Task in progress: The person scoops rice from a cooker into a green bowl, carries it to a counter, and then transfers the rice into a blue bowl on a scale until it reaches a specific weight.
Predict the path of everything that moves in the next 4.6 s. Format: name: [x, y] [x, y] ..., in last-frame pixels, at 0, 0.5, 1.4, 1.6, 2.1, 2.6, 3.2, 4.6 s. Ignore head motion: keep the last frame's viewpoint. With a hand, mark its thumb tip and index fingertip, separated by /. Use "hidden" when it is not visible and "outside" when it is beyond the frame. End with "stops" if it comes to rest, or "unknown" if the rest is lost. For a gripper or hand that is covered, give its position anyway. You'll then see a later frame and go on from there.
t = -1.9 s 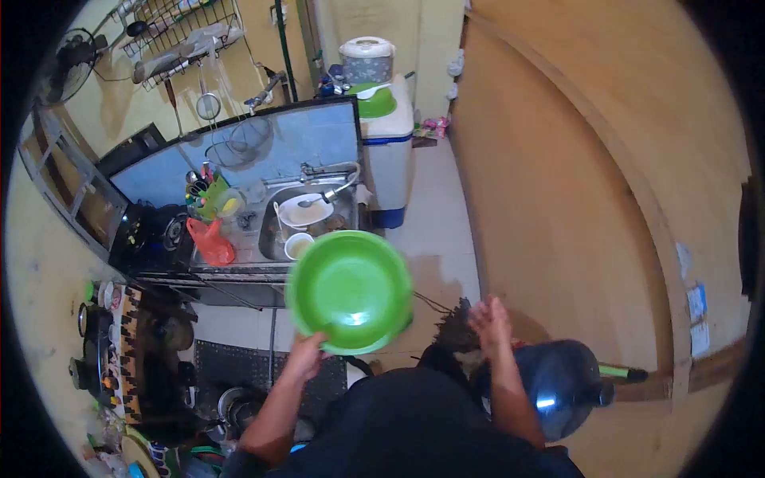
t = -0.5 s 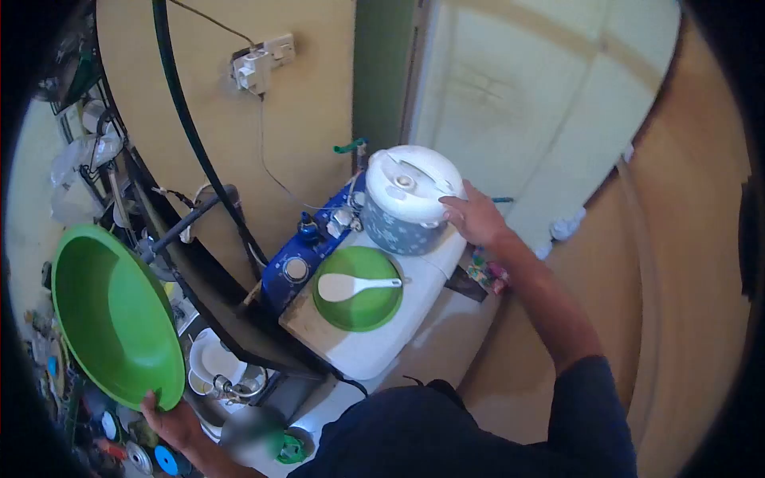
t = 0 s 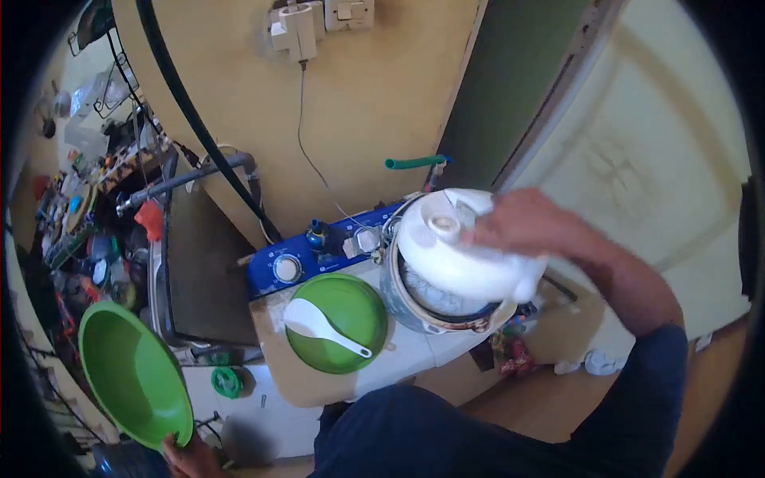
large green plastic bowl: [135, 374] [211, 381] [211, 365] [238, 352] [313, 275] [327, 263] [332, 248] [318, 258]
white rice paddle: [320, 326] [320, 326] [330, 332] [448, 257] [459, 230] [448, 231] [454, 243] [479, 247]
rice cooker with white hinged lid: [457, 257] [447, 237] stops
left hand: [176, 426]/[165, 420] [235, 436]/[228, 415] [250, 400]/[260, 376] [290, 375]/[304, 349] [376, 294]/[385, 266] [369, 293]/[384, 263] [355, 286]/[384, 262] [332, 319]/[327, 299]
right hand: [470, 238]/[499, 233] [484, 73]/[476, 72] [352, 347]/[342, 328] [474, 280]/[463, 261] [478, 229]/[472, 214] [448, 239]/[440, 220] [453, 254]/[446, 224] [502, 247]/[490, 233]

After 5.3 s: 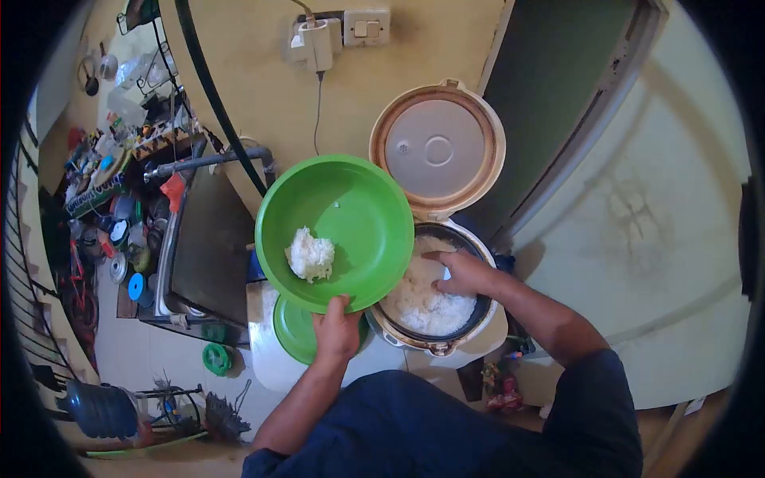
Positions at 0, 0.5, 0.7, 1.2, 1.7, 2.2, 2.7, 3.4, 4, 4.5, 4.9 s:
large green plastic bowl: [335, 234] [315, 240] [341, 246] [322, 242] [335, 233] [336, 231] [320, 240] [305, 266] [315, 250] [312, 251] [310, 253]
white rice paddle: [446, 274] [464, 258] [399, 223] [437, 287] [416, 302] [405, 311] [454, 278] [446, 231] [426, 276] [412, 283] [413, 291]
left hand: [342, 292]/[337, 274] [303, 292]/[306, 274] [311, 294]/[322, 276] [312, 293]/[323, 271] [348, 292]/[350, 280] [350, 288]/[349, 273] [315, 293]/[317, 278] [293, 326]/[294, 304] [334, 297]/[331, 277] unknown
right hand: [439, 284]/[428, 253] [466, 275]/[455, 242] [435, 256]/[410, 209] [460, 290]/[443, 266] [423, 302]/[407, 276] [406, 317]/[406, 278] [444, 295]/[439, 258] [476, 248]/[456, 205] [435, 283]/[424, 259] [414, 288]/[406, 267] [421, 294]/[408, 266]

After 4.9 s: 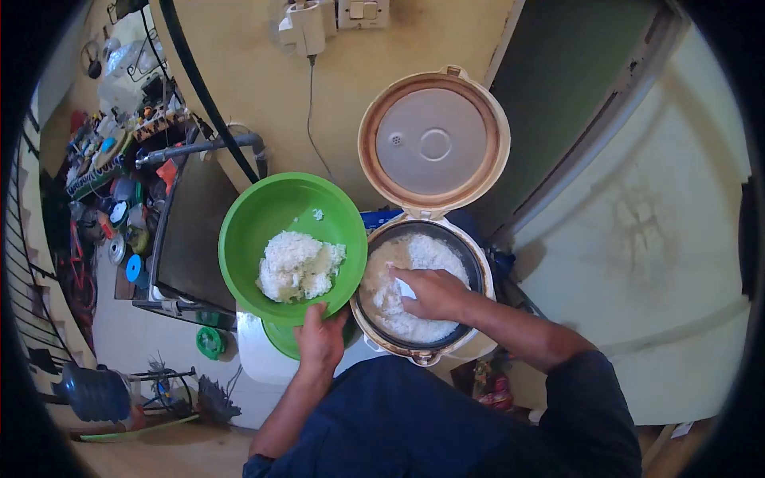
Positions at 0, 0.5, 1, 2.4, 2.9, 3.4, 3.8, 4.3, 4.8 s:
large green plastic bowl: [293, 249] [296, 243] [293, 268] [179, 348] [176, 354] [178, 348] [112, 347] [82, 328] [72, 284]
white rice paddle: [405, 288] [418, 285] [412, 232] [199, 330] stops
rice cooker with white hinged lid: [424, 251] [424, 251] [424, 251] [424, 285] [407, 281] [387, 260] [387, 260] hidden hidden
left hand: [323, 300]/[314, 279] [305, 299]/[302, 278] [270, 331]/[273, 307] [183, 402]/[182, 376] [183, 405]/[183, 385] [188, 396]/[188, 377] [123, 385]/[123, 372] [85, 358]/[87, 348] [70, 312]/[73, 310]
right hand: [408, 298]/[397, 267] [416, 302]/[407, 274] [401, 272]/[384, 229] [418, 346]/[426, 324] [390, 345]/[411, 301] [172, 375]/[166, 364] [100, 354]/[99, 352] [46, 322]/[47, 319] unknown

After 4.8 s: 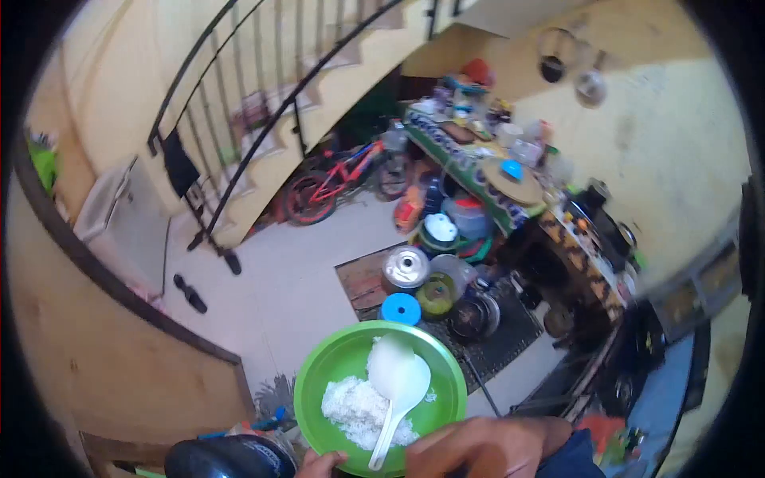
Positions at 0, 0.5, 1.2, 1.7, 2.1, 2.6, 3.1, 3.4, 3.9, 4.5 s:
large green plastic bowl: [380, 398] [292, 273] [200, 205] [117, 244] [92, 297] [98, 359] [123, 432] outside hidden hidden
left hand: [336, 453]/[342, 445] [277, 323]/[276, 317] [206, 221]/[200, 230] [128, 250]/[128, 254] [108, 283]/[108, 293] [104, 324]/[107, 331] [112, 394]/[122, 401] outside unknown
right hand: outside [280, 207]/[275, 200] [187, 186]/[188, 187] [97, 226]/[97, 229] [52, 204]/[51, 207] unknown

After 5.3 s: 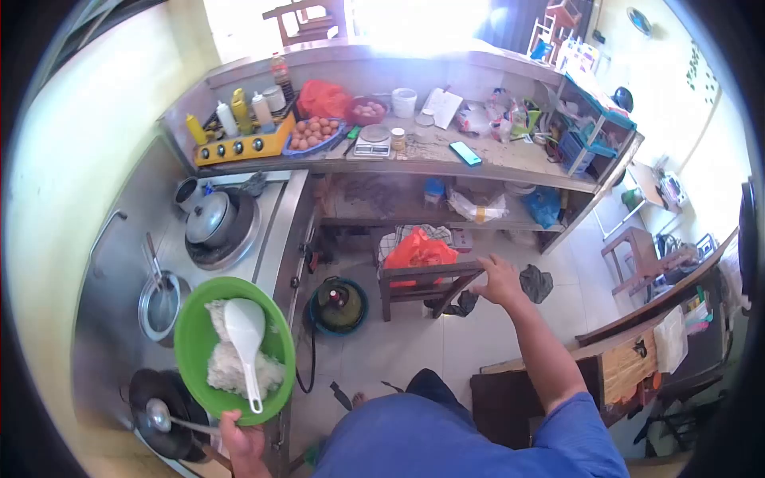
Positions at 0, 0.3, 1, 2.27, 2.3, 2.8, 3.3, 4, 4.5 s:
large green plastic bowl: [234, 350] [243, 267] [253, 188] [475, 172] [480, 175] [523, 292] [487, 455] outside outside
dark wooden chair: [424, 282] [424, 278] [466, 291] [481, 300] stops
left hand: [234, 409]/[233, 384] [243, 315]/[243, 298] [243, 217]/[245, 214] [397, 37]/[405, 36] [391, 25]/[399, 25] [413, 43]/[418, 43] [444, 376]/outside outside outside
right hand: [470, 288]/[476, 255] [465, 277]/[471, 258] [522, 282]/[524, 269] [495, 179]/[488, 187] [500, 182]/[493, 190] [534, 318]/[527, 318] outside outside outside

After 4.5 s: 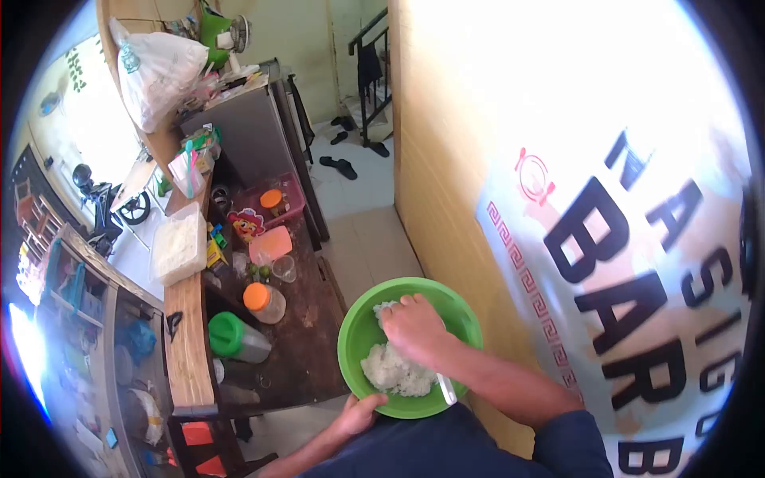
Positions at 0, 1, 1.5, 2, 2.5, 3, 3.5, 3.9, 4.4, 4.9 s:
large green plastic bowl: [410, 348] [312, 168] [288, 141] [272, 158] [264, 168] [265, 144] [245, 176] [233, 185] [316, 88] [321, 99]
dark grey refrigerator door: [301, 143] [301, 143] [301, 143] [284, 98] [307, 97] [310, 100] [305, 111] [295, 115] [248, 140] [248, 140]
left hand: [383, 392]/[384, 370] [300, 204]/[306, 202] [304, 145]/[295, 159] [301, 152]/[287, 171] [292, 159]/[277, 177] [288, 135]/[273, 151] [285, 159]/[263, 184] [274, 179]/[255, 196] [323, 100]/[321, 101] [316, 111]/[314, 112]
right hand: [395, 323]/[396, 317] [322, 37]/[306, 40] [280, 68]/[275, 66] [286, 77]/[284, 76] [331, 56]/[328, 59] [335, 50]/[330, 56] [314, 61]/[310, 62] [286, 76]/[283, 68] [318, 75]/[310, 67] [311, 88]/[310, 84]

